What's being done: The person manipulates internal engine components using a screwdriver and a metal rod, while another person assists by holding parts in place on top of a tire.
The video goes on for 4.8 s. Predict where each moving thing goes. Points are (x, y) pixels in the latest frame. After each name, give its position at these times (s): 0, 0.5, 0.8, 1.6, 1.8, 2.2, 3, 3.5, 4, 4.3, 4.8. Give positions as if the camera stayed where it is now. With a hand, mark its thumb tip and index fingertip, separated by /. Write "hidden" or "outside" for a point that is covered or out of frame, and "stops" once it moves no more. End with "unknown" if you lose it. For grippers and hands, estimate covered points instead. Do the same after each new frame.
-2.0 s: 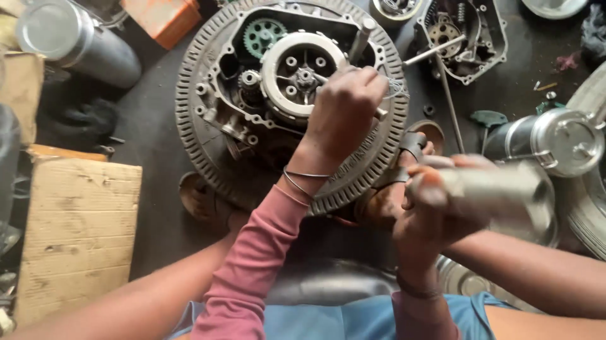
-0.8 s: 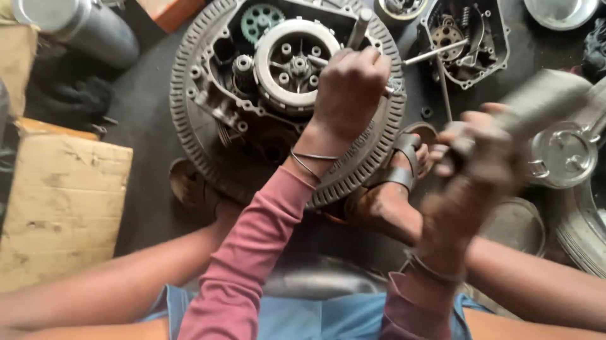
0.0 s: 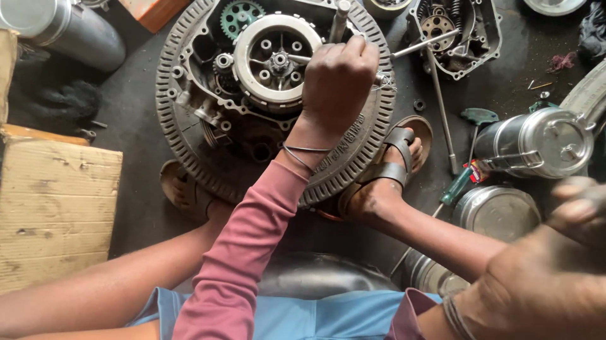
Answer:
hollow steel cylinder: (510, 127) (478, 112) (490, 102) (395, 96) (504, 94) (450, 74) (533, 102) (521, 118) (489, 94) (508, 111) (359, 197)
thin steel screwdriver rod: (302, 59) (299, 56) (302, 55) (299, 55) (298, 50) (296, 52) (298, 54) (295, 56) (297, 69) (283, 70) (281, 64)
left hand: (360, 57)/(362, 61) (358, 53)/(359, 59) (358, 54)/(361, 58) (355, 45)/(358, 49) (357, 41)/(359, 49) (356, 42)/(359, 42) (361, 51)/(364, 57) (360, 52)/(360, 57) (352, 73)/(354, 83) (337, 95)/(333, 103) (326, 101)/(320, 106)
right hand: (526, 174)/(530, 152) (431, 114)/(440, 96) (463, 130)/(448, 106) (419, 89)/(434, 66) (496, 128)/(523, 98) (457, 103)/(485, 71) (538, 150)/(562, 120) (427, 137)/(437, 120) (501, 111)/(529, 74) (476, 145)/(526, 104) (344, 156)/(391, 125)

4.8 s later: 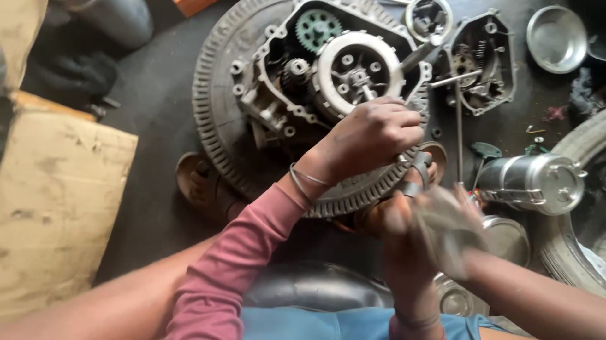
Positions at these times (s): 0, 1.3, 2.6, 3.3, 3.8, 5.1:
hollow steel cylinder: (445, 231) (437, 222) (462, 276) (399, 193) (450, 200) (482, 177)
thin steel screwdriver rod: (368, 94) (373, 111) (374, 103) (377, 103) (369, 106) (372, 94)
left hand: (408, 136)/(402, 140) (409, 166)/(404, 166) (406, 154)/(405, 155) (410, 147)/(403, 148) (409, 133)/(408, 139) (421, 119)/(421, 125)
right hand: (436, 192)/(481, 171) (394, 208)/(443, 197) (415, 231)/(447, 228) (379, 196)/(421, 180) (402, 189)/(431, 187) (456, 179)/(470, 168)

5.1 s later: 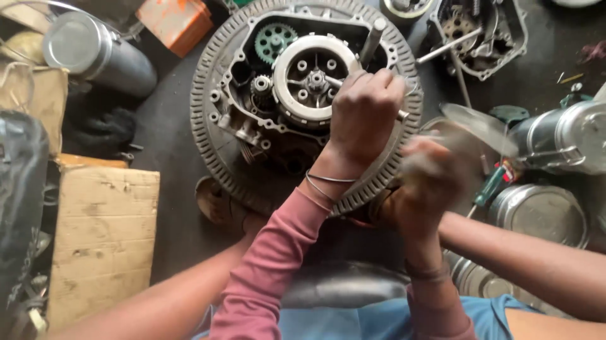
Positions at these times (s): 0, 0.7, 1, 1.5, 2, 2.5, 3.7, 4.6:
hollow steel cylinder: (459, 142) (501, 141) (456, 124) (506, 137) (424, 111) (516, 123) (553, 128) (423, 100)
thin steel screwdriver rod: (335, 83) (330, 82) (330, 86) (337, 77) (328, 68) (334, 78) stops
left hand: (392, 95)/(392, 101) (387, 81)/(388, 91) (393, 83)/(393, 91) (392, 72)/(397, 83) (392, 71)/(395, 78) (394, 64)/(397, 71) (389, 66)/(397, 71) (392, 69)/(395, 74)
right hand: (428, 150)/(447, 134) (448, 131)/(451, 118) (446, 126)/(452, 117) (520, 147)/(499, 136) (425, 113)/(423, 105) (538, 131)/(494, 131) (580, 150)/(533, 125) (475, 123)/(454, 112)

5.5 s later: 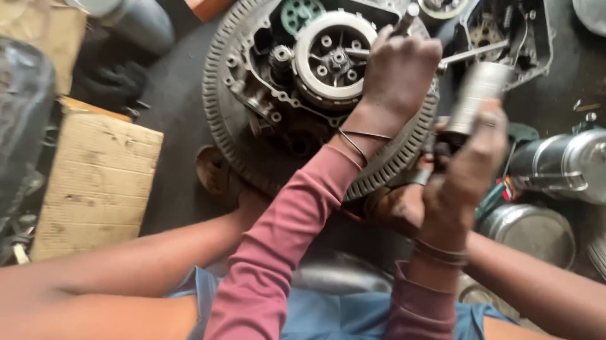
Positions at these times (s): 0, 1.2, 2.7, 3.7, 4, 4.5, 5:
hollow steel cylinder: (475, 102) (424, 225) (411, 273) (463, 156) (383, 152) (451, 159) (491, 164)
thin steel screwdriver rod: (360, 53) (350, 62) (367, 113) (376, 117) (361, 61) (357, 51) (355, 62)
left hand: (426, 49)/(429, 57) (392, 109)/(384, 113) (381, 100)/(380, 98) (387, 108)/(386, 107) (391, 108)/(384, 113) (391, 98)/(383, 106) (413, 75)/(410, 85)
right hand: (494, 104)/(470, 94) (378, 164)/(410, 148) (361, 173)/(394, 157) (386, 165)/(429, 148) (370, 149)/(412, 134) (401, 147)/(447, 150) (437, 144)/(472, 149)

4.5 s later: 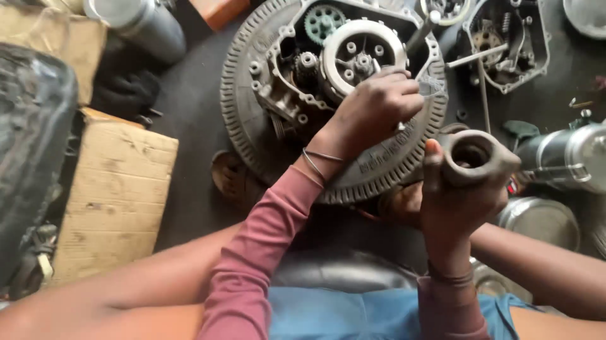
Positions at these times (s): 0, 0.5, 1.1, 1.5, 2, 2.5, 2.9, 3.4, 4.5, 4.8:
hollow steel cylinder: (473, 161) (513, 163) (596, 228) (500, 137) (574, 207) (557, 157) (569, 193) (463, 131) (521, 142) (522, 136)
left hand: (410, 109)/(403, 116) (427, 88)/(425, 96) (424, 90)/(427, 97) (427, 97)/(424, 103) (422, 95)/(419, 103) (431, 98)/(426, 104) (432, 94)/(433, 98) (432, 92)/(427, 98) (421, 83)/(425, 88) (438, 78)/(436, 85)
right hand: (425, 152)/(469, 152) (462, 147)/(493, 150) (503, 176)/(506, 178) (444, 144)/(470, 135) (441, 159)/(471, 149) (499, 151)/(513, 142) (461, 152)/(488, 141) (427, 136)/(465, 127) (465, 134)/(520, 124) (472, 135)/(515, 121)

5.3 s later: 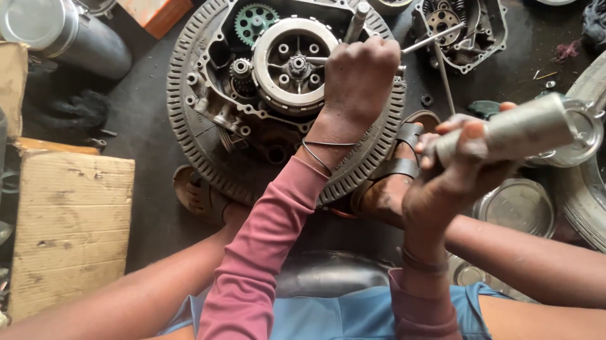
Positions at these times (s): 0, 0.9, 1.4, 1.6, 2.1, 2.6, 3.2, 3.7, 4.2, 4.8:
hollow steel cylinder: (511, 134) (417, 81) (454, 81) (545, 80) (524, 186) (401, 187) (435, 207) (413, 249) (448, 192) (481, 197)
left hand: (382, 56)/(385, 62) (378, 52)/(383, 55) (389, 46)/(391, 52) (384, 76)/(384, 85) (370, 102)/(363, 112) (371, 110)/(358, 116) (363, 101)/(357, 113) (359, 107)/(356, 113) (373, 90)/(371, 99) (373, 85)/(373, 95)
right hand: (465, 128)/(498, 115) (445, 90)/(442, 74) (489, 90)/(462, 77) (569, 119)/(521, 111) (474, 199)/(531, 146) (347, 176)/(378, 151) (367, 178)/(377, 174) (349, 166)/(386, 155) (389, 174)/(422, 163) (437, 188)/(456, 158)

